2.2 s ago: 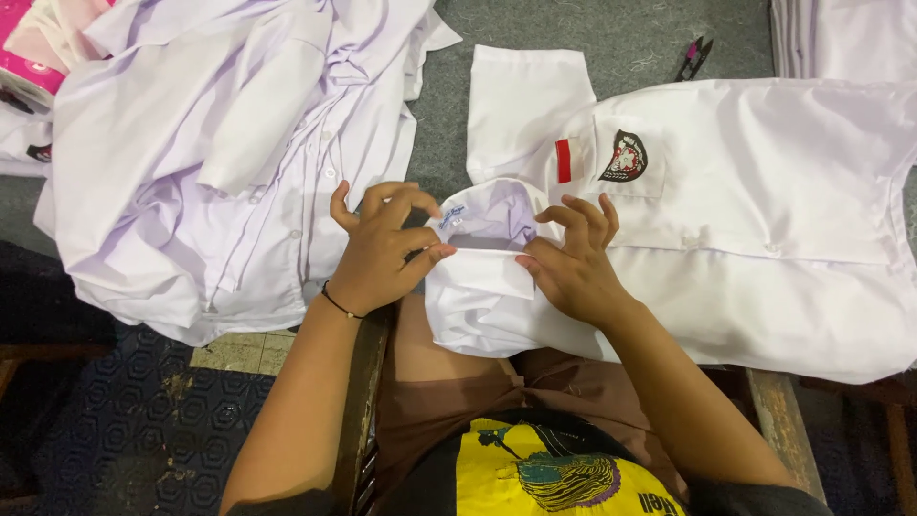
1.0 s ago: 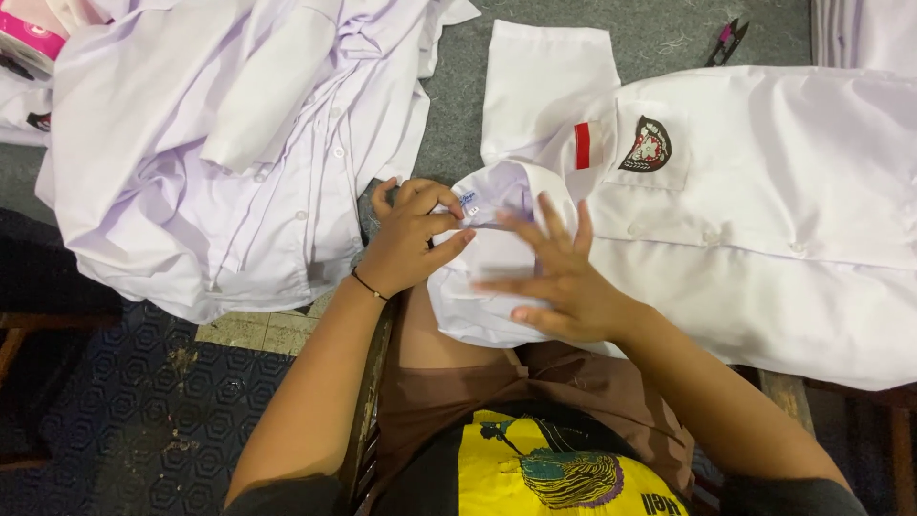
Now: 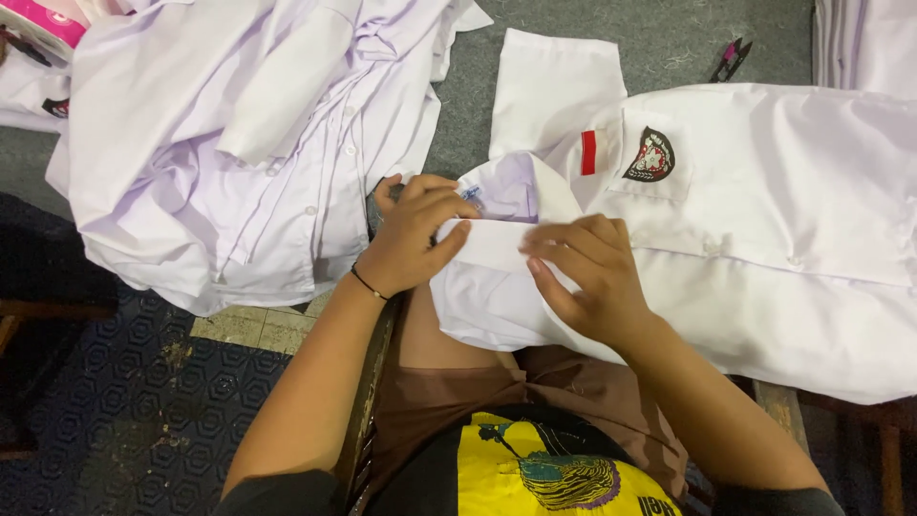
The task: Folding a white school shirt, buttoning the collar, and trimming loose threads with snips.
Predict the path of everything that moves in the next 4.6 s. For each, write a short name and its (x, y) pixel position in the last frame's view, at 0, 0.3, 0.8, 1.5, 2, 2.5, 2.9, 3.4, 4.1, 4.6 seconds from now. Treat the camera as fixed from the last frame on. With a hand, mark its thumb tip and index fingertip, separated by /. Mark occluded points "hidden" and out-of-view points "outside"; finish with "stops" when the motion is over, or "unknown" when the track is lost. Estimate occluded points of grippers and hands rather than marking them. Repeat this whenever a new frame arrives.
white school shirt with pocket badge: (685, 241) (683, 241) (681, 240) (677, 231) (682, 209) (667, 203) (659, 206) (669, 214) (569, 248) (554, 250)
left hand: (470, 223)/(475, 219) (517, 240)/(509, 228) (477, 221)/(450, 231) (496, 231)/(464, 238) (485, 214)/(452, 228) (450, 210)/(429, 236) (435, 195)/(434, 182) (455, 250)/(444, 238) (294, 152)/(276, 94) (268, 156)/(244, 90)
right hand: (528, 261)/(524, 255) (516, 246)/(512, 235) (516, 246)/(523, 246) (514, 247)/(520, 244) (539, 188)/(524, 172) (486, 176)/(498, 161) (467, 152)/(485, 140) (547, 184)/(507, 176) (601, 164)/(620, 101) (636, 132)/(658, 134)

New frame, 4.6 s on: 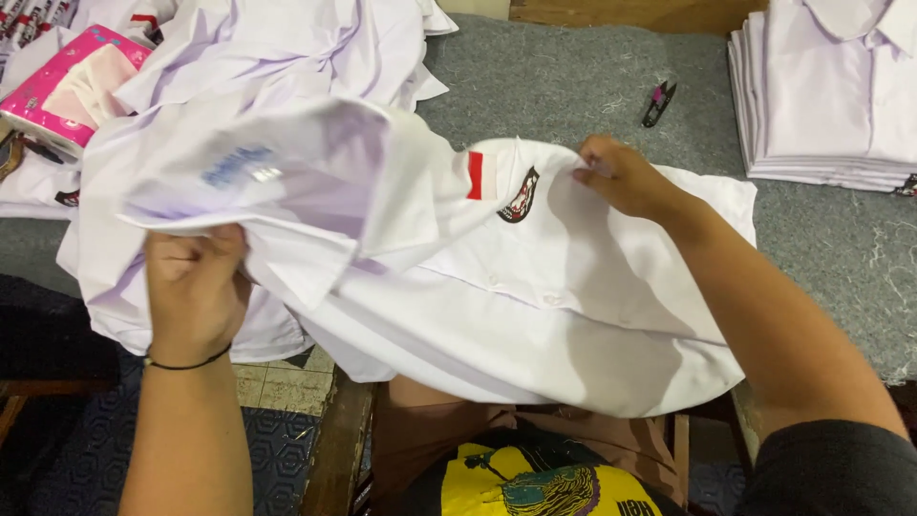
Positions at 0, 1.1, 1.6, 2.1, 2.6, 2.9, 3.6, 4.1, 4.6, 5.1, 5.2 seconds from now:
white school shirt with pocket badge: (509, 280) (549, 357) (570, 334) (594, 286) (567, 297) (570, 293) (579, 272) stops
left hand: (246, 223)/(225, 174) (516, 185)/(534, 148) (503, 227)/(502, 169) (444, 135)/(443, 125) (478, 188)/(471, 156) (454, 161)/(454, 157) (601, 166)/(578, 172) (587, 169)/(569, 177) stops
right hand: (577, 170)/(595, 170) (668, 348)/(625, 280) (812, 283)/(808, 292) (897, 158)/(899, 178) (684, 181)/(690, 172) (689, 167)/(704, 169) (626, 108)/(621, 140) (594, 119)/(600, 128) (597, 112)/(604, 137) (588, 105)/(604, 123) (588, 103)/(603, 123)

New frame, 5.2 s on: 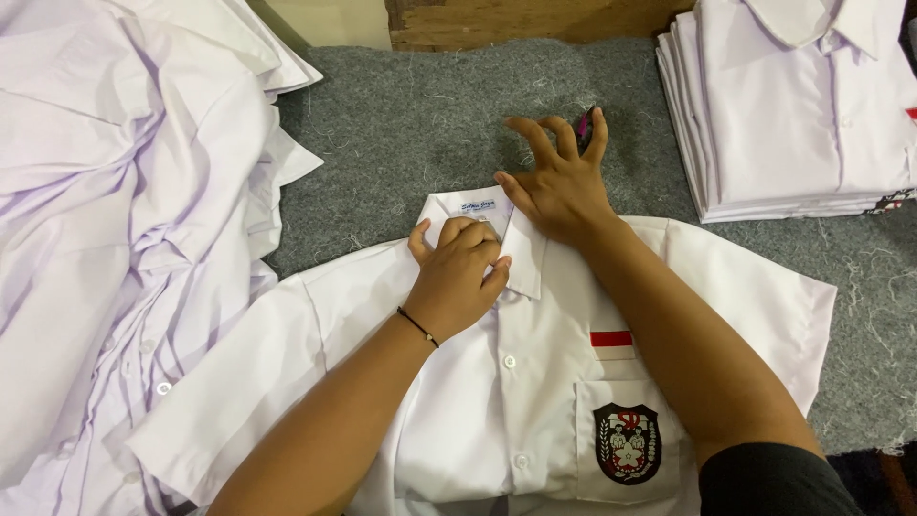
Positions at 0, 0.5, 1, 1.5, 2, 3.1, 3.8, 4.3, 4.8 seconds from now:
left hand: (506, 262)/(490, 274) (503, 262)/(496, 252) (493, 266)/(510, 230) (506, 270)/(518, 233) (438, 216)/(424, 199) (434, 189)/(435, 206) (458, 214)/(471, 189) (483, 238)/(453, 182) (448, 201)/(431, 145)
right hand: (496, 176)/(521, 188) (516, 205)/(521, 188) (515, 193)/(532, 148) (552, 171)/(549, 163) (492, 266)/(495, 262) (483, 263)/(490, 249) (490, 215)/(490, 182) (475, 228)/(492, 173) (483, 212)/(497, 151)

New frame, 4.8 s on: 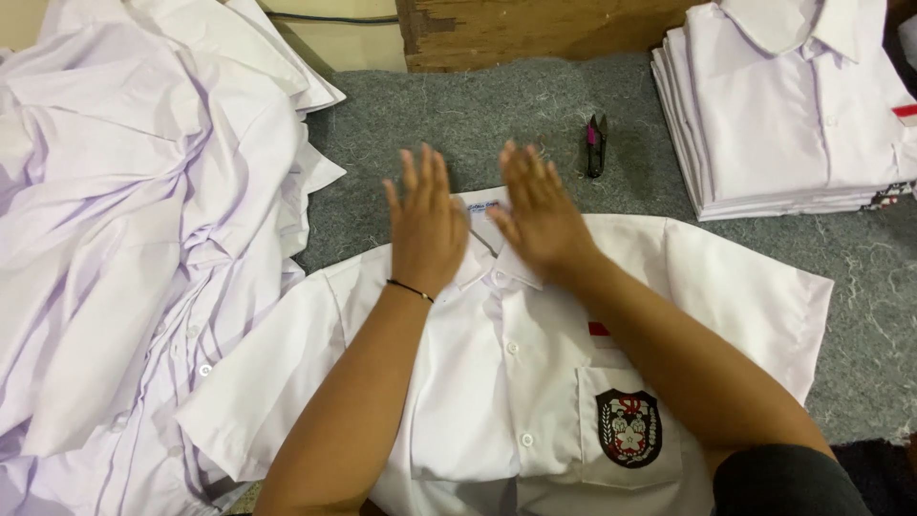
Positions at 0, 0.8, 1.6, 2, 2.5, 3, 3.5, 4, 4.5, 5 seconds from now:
white school shirt with pocket badge: (519, 378) (518, 377) (495, 397) (463, 386) (468, 390) (464, 383) (465, 390) stops
left hand: (455, 202)/(440, 152) (462, 234)/(433, 197) (265, 300)/(254, 286) (204, 312)/(193, 297) (457, 346)/(455, 308) (475, 351)/(465, 299) (464, 355)/(458, 302) (460, 359)/(449, 303) stops
right hand: (488, 211)/(499, 156) (565, 227)/(564, 193) (705, 257)/(721, 253) (686, 185)/(707, 192) (568, 263)/(571, 225) (627, 236)/(636, 192) (605, 274)/(607, 225) (570, 272)/(577, 230) (547, 253)/(547, 207) (466, 289)/(457, 241)

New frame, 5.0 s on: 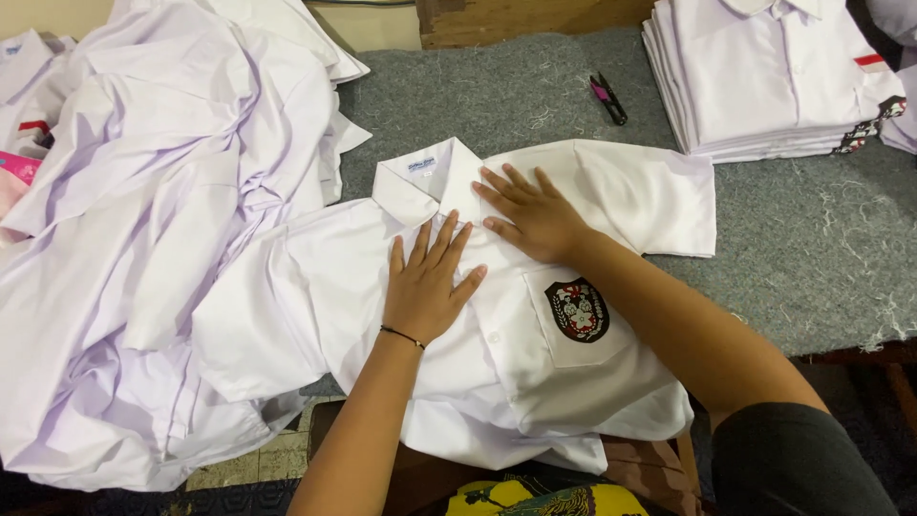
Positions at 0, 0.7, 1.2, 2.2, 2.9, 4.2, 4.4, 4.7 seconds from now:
right hand: (486, 223)/(476, 185) (634, 203)/(637, 163) (609, 226)/(608, 189) (615, 243)/(610, 206) (655, 229)/(666, 208) (689, 253)/(708, 247) (711, 203)/(740, 205) (698, 178)/(723, 173)

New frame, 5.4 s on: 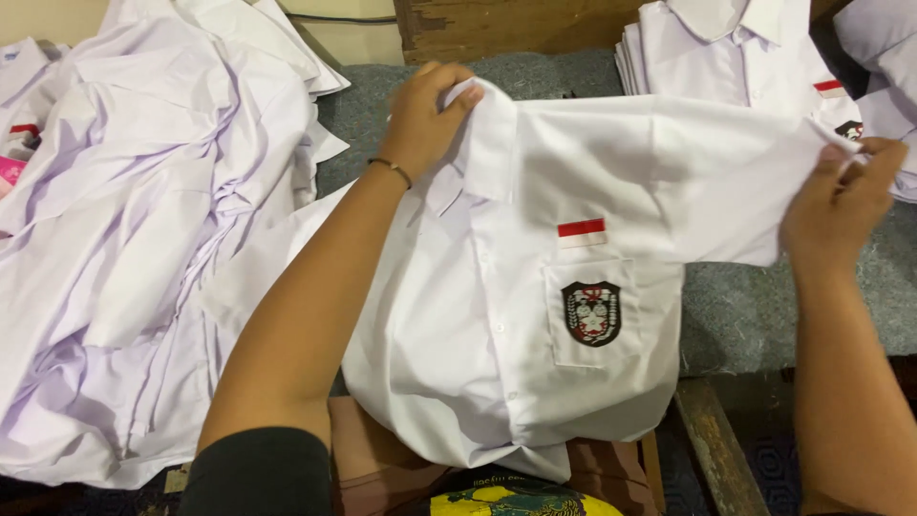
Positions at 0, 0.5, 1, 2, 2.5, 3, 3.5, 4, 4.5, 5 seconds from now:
white school shirt with pocket badge: (497, 294) (549, 295) (551, 291) stops
left hand: (476, 89)/(475, 84) (527, 130)/(539, 88) (490, 253)/(493, 215) (309, 282)/(305, 295) (325, 293)/(303, 281) (306, 305)/(282, 262) (321, 302)/(306, 323) (334, 260)/(329, 247) (385, 188)/(372, 162) (397, 191)/(381, 191)
right hand: (842, 150)/(851, 151) (867, 183)/(885, 182) (531, 251)/(533, 216) stops

